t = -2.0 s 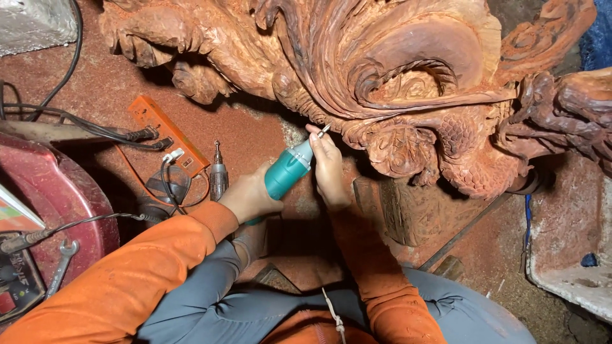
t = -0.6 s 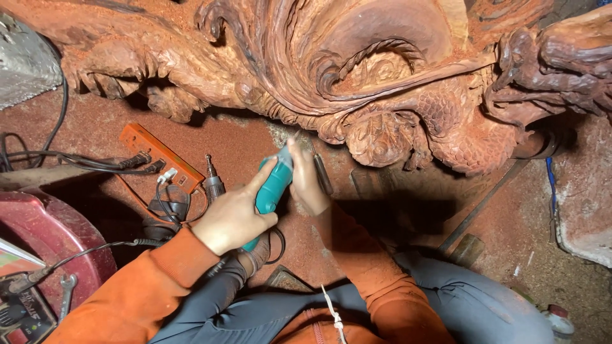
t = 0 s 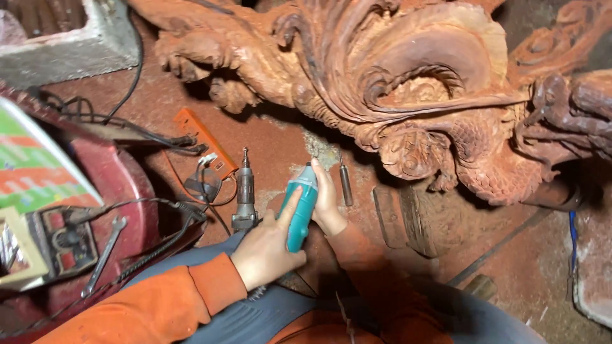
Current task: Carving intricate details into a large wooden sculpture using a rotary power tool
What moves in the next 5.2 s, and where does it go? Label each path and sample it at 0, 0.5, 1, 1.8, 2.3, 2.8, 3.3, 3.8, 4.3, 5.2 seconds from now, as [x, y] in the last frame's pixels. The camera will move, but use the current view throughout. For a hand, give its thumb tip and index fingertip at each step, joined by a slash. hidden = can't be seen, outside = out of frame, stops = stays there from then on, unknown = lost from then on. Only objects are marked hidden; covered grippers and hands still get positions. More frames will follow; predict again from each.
teal rotary tool: [299, 210] [300, 228] [302, 227] [302, 226] [300, 230] [313, 237] [339, 243] [318, 240] [305, 218] [295, 184]
left hand: [299, 255]/[296, 187] [304, 299]/[290, 219] [298, 308]/[290, 227] [298, 306]/[295, 227] [298, 306]/[300, 229] [325, 312]/[329, 232] [341, 319]/[376, 250] [326, 296]/[341, 242] [330, 303]/[347, 249] [344, 304]/[345, 254]
right hand: [318, 163]/[304, 173] [300, 177]/[288, 194] [300, 178]/[292, 191] [303, 180]/[295, 188] [310, 184]/[299, 188] [340, 194]/[324, 203] [377, 201]/[361, 209] [338, 193]/[327, 203] [325, 179]/[323, 176] [298, 139]/[305, 144]

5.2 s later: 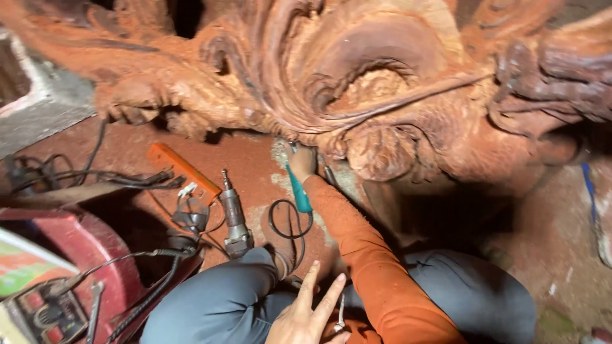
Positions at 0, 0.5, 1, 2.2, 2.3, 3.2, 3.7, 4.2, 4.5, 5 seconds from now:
teal rotary tool: [297, 187] [297, 182] [313, 175] stops
black and grey die grinder with yellow label: [237, 232] [237, 232] [235, 236] outside outside [323, 299] [330, 270] [342, 276] [348, 271] [358, 268]
left hand: [348, 332]/[340, 280] [159, 339]/[155, 315] outside/[193, 332] unknown
right hand: [286, 145]/[295, 146] [283, 146]/[297, 149] [299, 169]/[313, 166] [386, 272]/[392, 260] outside/[411, 317] [390, 259]/[380, 254] [404, 223]/[399, 223] [402, 214]/[401, 211] [414, 208]/[401, 186] [421, 203]/[415, 177]

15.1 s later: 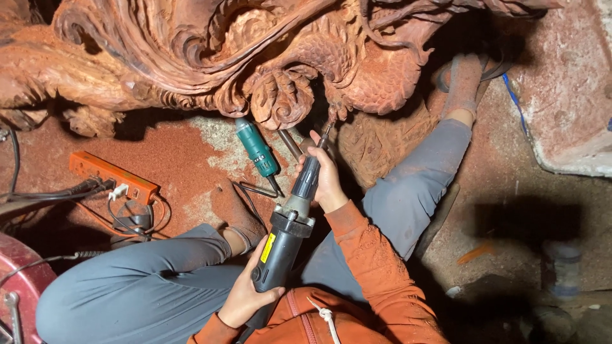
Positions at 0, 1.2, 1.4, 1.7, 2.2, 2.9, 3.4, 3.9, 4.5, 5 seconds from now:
black and grey die grinder with yellow label: [289, 230] [297, 214] [295, 217] [296, 234] [313, 246] [322, 238] [319, 234] [317, 232] [311, 250] [328, 236]
left hand: [281, 293]/[269, 237] [294, 272]/[280, 230] [288, 284]/[276, 235] [282, 311]/[265, 264] [279, 221]/[281, 228] [286, 191]/[289, 196] [268, 206]/[269, 212] [66, 310]/[53, 303] [300, 313]/[279, 266] [323, 286]/[311, 249]
right hand: [312, 150]/[312, 130] [319, 140]/[322, 129] [315, 145]/[316, 131] [331, 155]/[318, 141] [348, 172]/[337, 168] [357, 170]/[351, 171] [346, 165]/[337, 165] [346, 160]/[334, 161] [346, 167]/[343, 169] [351, 154]/[345, 150]

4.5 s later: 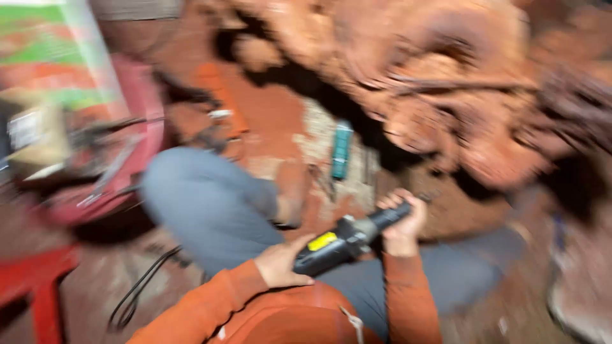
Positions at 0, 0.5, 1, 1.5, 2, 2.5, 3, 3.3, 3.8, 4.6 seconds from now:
black and grey die grinder with yellow label: [345, 239] [361, 238] [360, 229] [372, 228] [373, 229] stops
left hand: [310, 280]/[312, 234] [338, 273]/[338, 241] [339, 263]/[338, 236] [361, 261]/[349, 239] [361, 262]/[352, 240] [360, 261]/[353, 239] [362, 263]/[357, 239] stops
right hand: [411, 198]/[408, 197] [417, 192]/[411, 186] [409, 179]/[408, 171] [415, 179]/[429, 175] [418, 177]/[434, 173] [418, 179]/[428, 176] stops

